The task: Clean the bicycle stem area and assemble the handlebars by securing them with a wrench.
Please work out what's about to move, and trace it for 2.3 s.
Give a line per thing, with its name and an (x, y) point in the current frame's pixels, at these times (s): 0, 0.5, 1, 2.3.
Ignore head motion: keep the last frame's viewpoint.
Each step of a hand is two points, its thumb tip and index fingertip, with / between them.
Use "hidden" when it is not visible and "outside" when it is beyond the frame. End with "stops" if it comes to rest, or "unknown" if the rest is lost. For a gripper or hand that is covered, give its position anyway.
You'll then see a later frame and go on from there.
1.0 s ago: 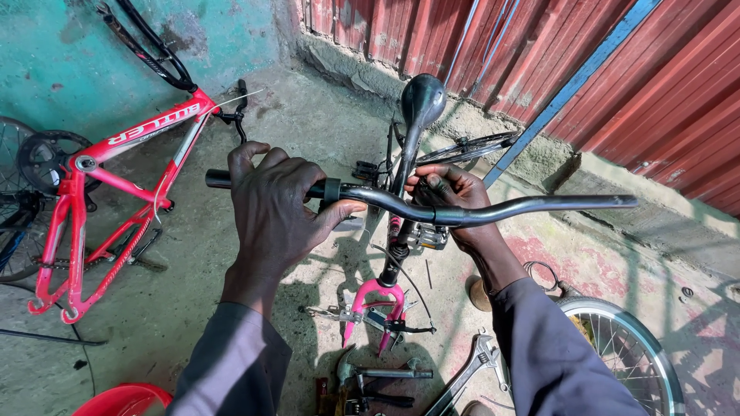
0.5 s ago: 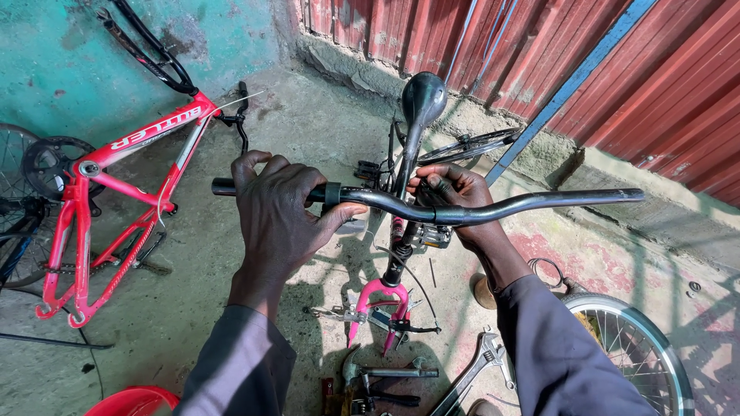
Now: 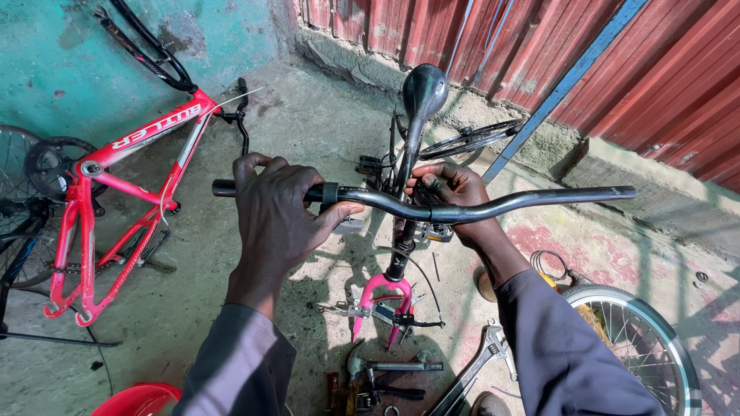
black bicycle handlebar: (423, 214) (426, 229) (422, 244) (439, 260)
left hand: (362, 204)/(323, 197) (365, 223)/(337, 185) (420, 256)/(401, 244) (428, 266)/(415, 244)
right hand: (420, 177)/(412, 173) (422, 192)/(415, 187) (416, 209)/(411, 202) (392, 297)/(397, 294)

